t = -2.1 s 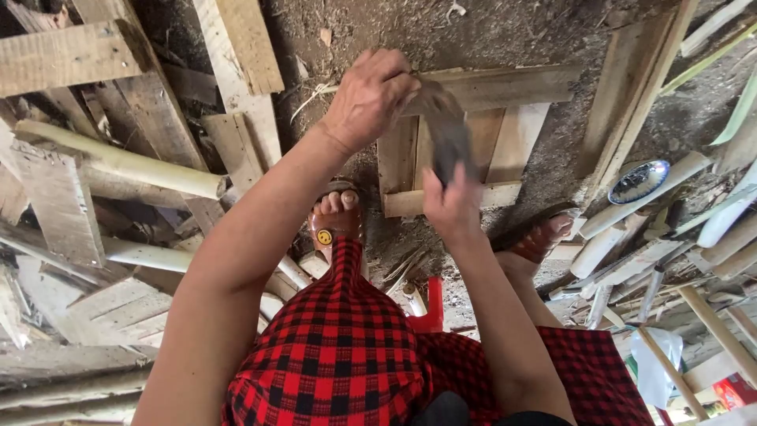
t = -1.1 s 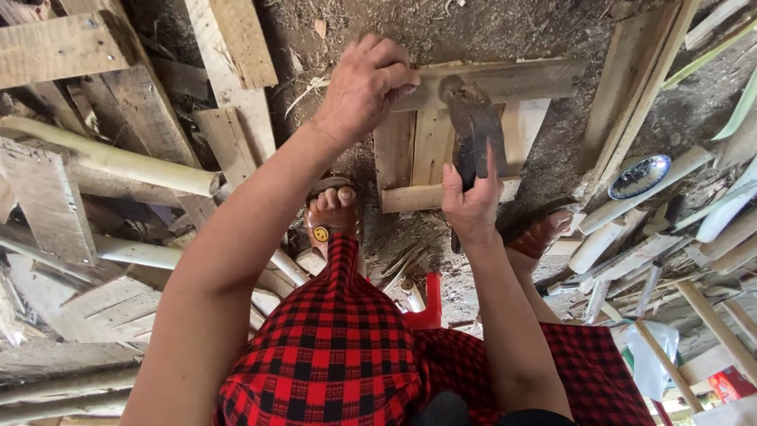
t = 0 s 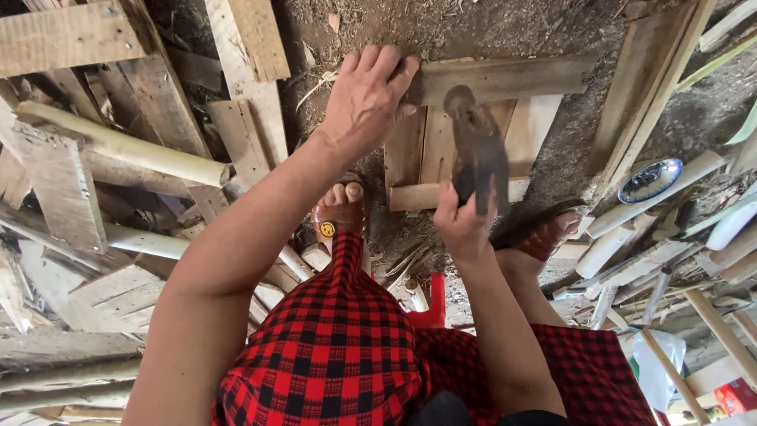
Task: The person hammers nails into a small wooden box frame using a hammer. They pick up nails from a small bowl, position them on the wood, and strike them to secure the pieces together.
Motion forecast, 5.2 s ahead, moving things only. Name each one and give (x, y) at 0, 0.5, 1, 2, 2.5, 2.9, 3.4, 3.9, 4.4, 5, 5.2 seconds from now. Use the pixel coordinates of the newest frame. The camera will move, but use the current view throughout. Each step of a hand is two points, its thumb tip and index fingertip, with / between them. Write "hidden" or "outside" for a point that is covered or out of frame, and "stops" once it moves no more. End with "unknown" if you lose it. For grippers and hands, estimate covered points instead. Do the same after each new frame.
claw hammer with black handle: (473, 154) (492, 154) (491, 137) (467, 122) (459, 109) (415, 113) (425, 111) (467, 118) (472, 118) (452, 134) (447, 96)
wooden slat panel (box frame): (471, 133) (467, 134) (471, 103) stops
left hand: (410, 104)/(410, 56) (405, 110)/(410, 60) (400, 81)/(403, 23) (405, 78)/(405, 24) (404, 78)/(404, 26) (394, 57)/(401, 32) (397, 78)/(404, 26) (407, 46)/(417, 33) (412, 40)/(411, 37) (400, 80)/(399, 24) (389, 83)/(397, 29)
right hand: (450, 178)/(475, 156) (469, 169)/(513, 141) (471, 159)/(502, 128) (448, 150)/(479, 112) (436, 140)/(461, 105) (425, 135)/(433, 102) (430, 129)/(449, 98) (455, 138)/(491, 105) (452, 141)/(484, 116) (449, 155)/(469, 133) (441, 123)/(464, 82)

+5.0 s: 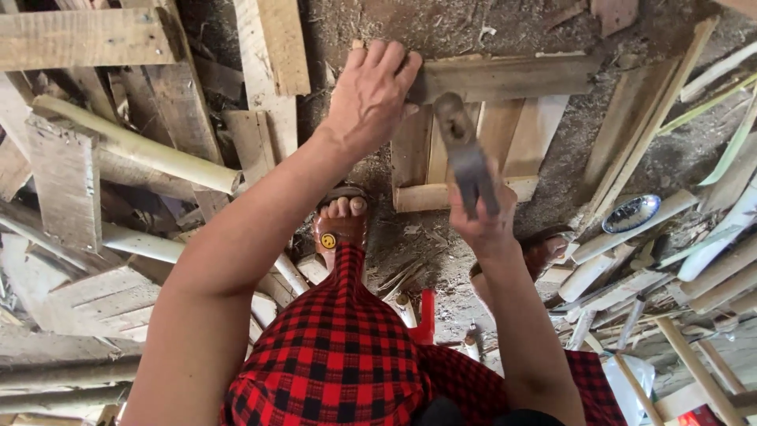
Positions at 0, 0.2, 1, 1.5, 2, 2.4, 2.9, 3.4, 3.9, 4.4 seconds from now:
claw hammer with black handle: (466, 160) (461, 124) (484, 168) (488, 160) (449, 119) (455, 118) (502, 167) (518, 237) (511, 241) (511, 241)
wooden slat panel (box frame): (475, 133) (478, 135) (475, 129) (476, 132) (482, 138) (482, 131) (480, 130) (491, 143) (474, 158) (468, 160)
left hand: (413, 104)/(416, 53) (402, 106)/(413, 58) (418, 106)/(411, 53) (417, 111)/(410, 57) (413, 108)/(413, 60) (416, 113)/(414, 62) (411, 116)/(407, 59) (434, 128)/(435, 90) (416, 171)/(415, 146) (409, 149)/(423, 141)
right hand: (455, 178)/(480, 160) (449, 148)/(473, 111) (465, 193)/(472, 180) (466, 198)/(450, 205) (428, 143)/(458, 115) (431, 152)/(459, 118) (480, 187)/(525, 160) (500, 236)/(532, 232) (570, 156)/(598, 115) (508, 93)/(529, 62)

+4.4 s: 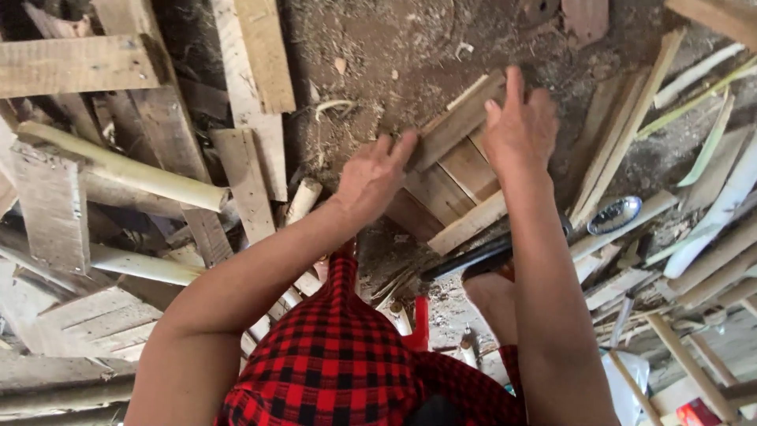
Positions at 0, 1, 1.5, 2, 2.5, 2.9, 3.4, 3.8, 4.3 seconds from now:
wooden slat panel (box frame): (455, 168) (471, 183) (510, 206) (510, 206) (510, 206) (466, 177) (499, 200) (526, 285) (483, 203)
left hand: (398, 160)/(411, 151) (388, 161)/(402, 144) (368, 164)/(369, 167) (485, 260)/(500, 217) (453, 250)/(457, 210) (414, 191)/(392, 153) (436, 235)/(426, 200) (491, 312)/(508, 305) (450, 243)/(426, 243)
right hand: (491, 104)/(509, 74) (544, 198)/(541, 169) (638, 233)/(653, 223) (572, 207)/(586, 202) (601, 216)/(600, 212) (540, 235)/(543, 220) (573, 209)/(579, 187) (584, 205)/(565, 184) (531, 229)/(554, 195)

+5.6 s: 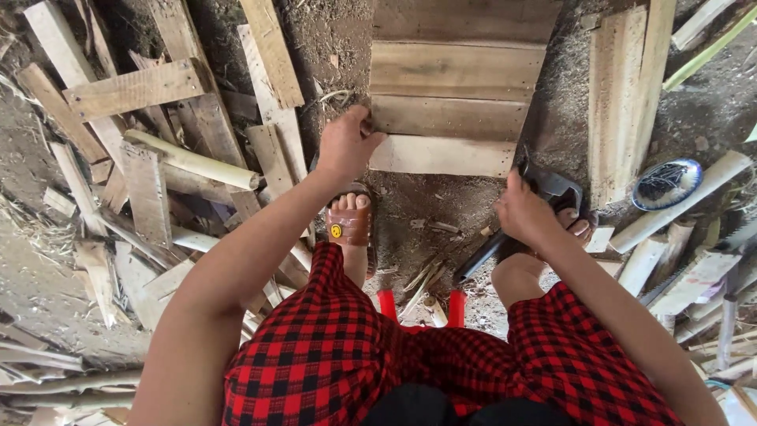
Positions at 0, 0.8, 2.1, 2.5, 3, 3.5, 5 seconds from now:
wooden slat panel (box frame): (455, 89) (461, 73) (453, 72) (450, 80) (458, 122) (464, 127) (489, 128)
left hand: (384, 141)/(372, 126) (387, 137)/(371, 92) (383, 33)/(379, 38) (386, 73)/(382, 73) (415, 119)/(402, 89) (399, 142)/(388, 106) (404, 210)/(403, 178)
right hand: (493, 208)/(510, 173) (421, 116)/(408, 83) (403, 126)/(411, 95) (469, 42)/outside (522, 125)/(527, 75) (752, 197)/outside (658, 201)/(655, 184)

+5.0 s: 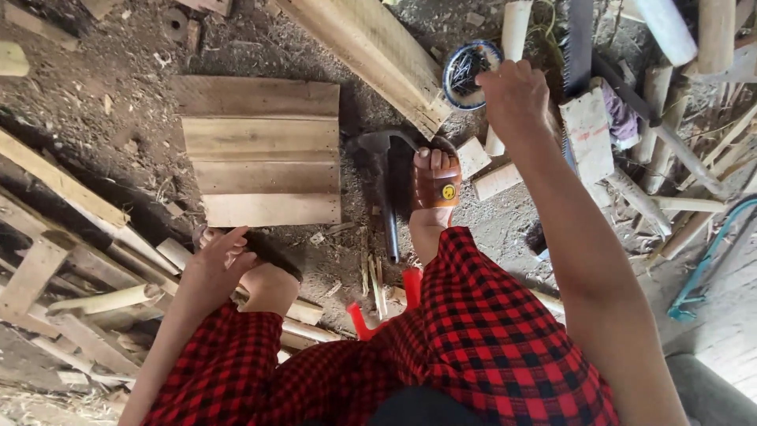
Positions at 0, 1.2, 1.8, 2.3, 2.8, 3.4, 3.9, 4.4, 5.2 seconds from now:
small metal nails: hidden hidden hidden (491, 78) (489, 79) (491, 72) (439, 115) (304, 205) (219, 214)
left hand: (252, 257)/(246, 229) (256, 257)/(250, 230) (259, 255)/(252, 230) (257, 256)/(251, 230) (259, 256)/(253, 230) (260, 257)/(254, 231) (275, 238)/(273, 209) (301, 218)/(304, 204) (212, 209)/(213, 215)
right hand: (495, 98)/(481, 85) (495, 97)/(485, 89) (488, 93)/(486, 85) (501, 82)/(497, 84) (501, 83)/(485, 79) (502, 91)/(491, 70) (445, 127)/(436, 115) (320, 213)/(298, 188) (377, 183)/(406, 168)

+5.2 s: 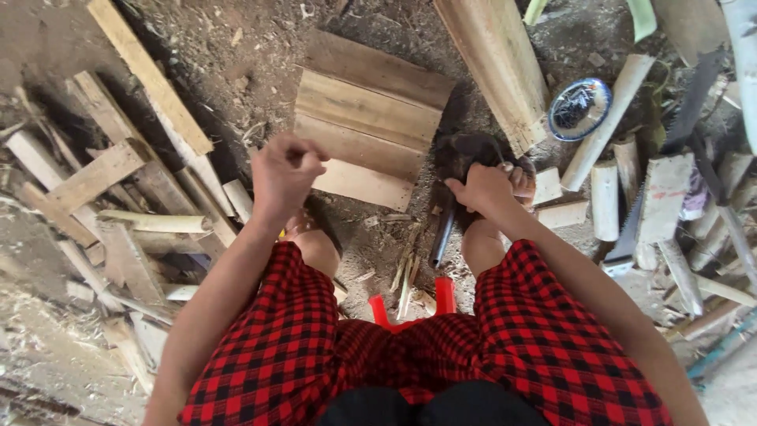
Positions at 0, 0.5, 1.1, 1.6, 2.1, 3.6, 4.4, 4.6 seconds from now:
claw hammer with black handle: (455, 189) (507, 187) (350, 171) (389, 162) (388, 161) (306, 129) (306, 129) (316, 146)
small metal nails: (322, 162) hidden hidden hidden hidden (323, 130) (317, 80) (322, 78)
left hand: (317, 156)/(317, 161) (299, 117)/(298, 111) (295, 107)/(298, 109) (303, 62)/(304, 66) (297, 77)/(301, 79) (323, 150)/(318, 125) (310, 85)/(315, 87) (319, 76)/(319, 75)
right hand: (447, 181)/(475, 176) (524, 202)/(510, 179) (363, 131)/(358, 132) (390, 148)/(399, 160) (389, 152)/(388, 152) (324, 151)/(329, 145) (368, 171)/(382, 145) (375, 177)/(380, 156)

